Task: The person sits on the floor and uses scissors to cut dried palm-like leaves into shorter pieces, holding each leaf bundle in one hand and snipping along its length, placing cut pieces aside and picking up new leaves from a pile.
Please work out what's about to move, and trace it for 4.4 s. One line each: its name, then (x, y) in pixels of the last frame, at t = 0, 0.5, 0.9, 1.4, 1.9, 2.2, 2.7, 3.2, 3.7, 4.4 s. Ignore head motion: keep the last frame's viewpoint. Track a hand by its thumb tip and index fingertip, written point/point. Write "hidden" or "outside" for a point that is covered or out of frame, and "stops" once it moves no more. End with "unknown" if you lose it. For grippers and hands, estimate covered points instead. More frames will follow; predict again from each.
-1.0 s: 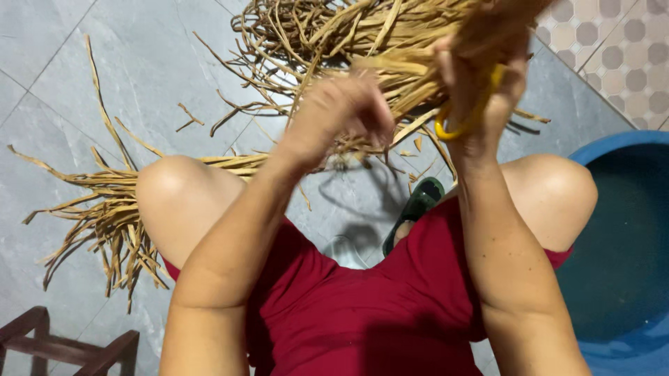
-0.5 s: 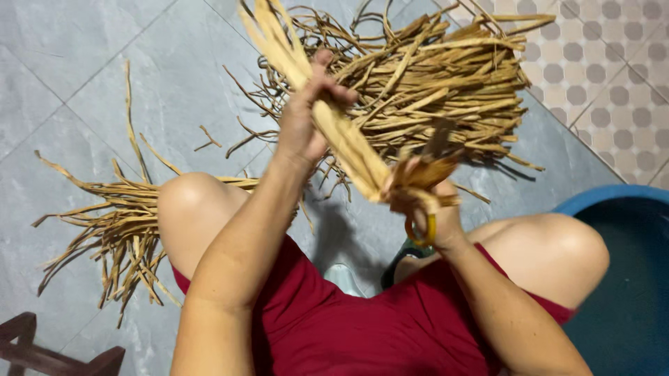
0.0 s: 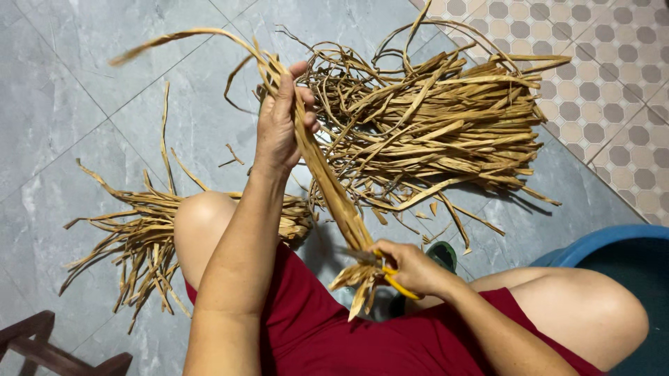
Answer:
yellow-handled scissors: (382, 268) (396, 259) (526, 183) (453, 206) (459, 199) (429, 224) (410, 219) (464, 193) (460, 156) (454, 165)
small bunch of dried leaves: (317, 167) (296, 177) (264, 174) (349, 157) (366, 166) (366, 167) (370, 170) (364, 160) (347, 129) (347, 138)
left hand: (281, 76)/(305, 66) (293, 100)/(308, 86) (266, 106)/(283, 94) (347, 174)/(352, 158) (348, 187)/(362, 168) (347, 185)/(364, 167) (346, 186)/(368, 170) (344, 178)/(361, 157) (346, 151)/(349, 136) (332, 164)/(341, 137)
right hand: (374, 276)/(367, 259) (395, 266)/(382, 240) (502, 190)/(513, 173) (429, 223)/(449, 174) (437, 214)/(444, 193) (409, 244)/(422, 206) (389, 239)/(408, 198) (437, 197)/(451, 175) (437, 175)/(464, 136) (431, 182)/(452, 137)

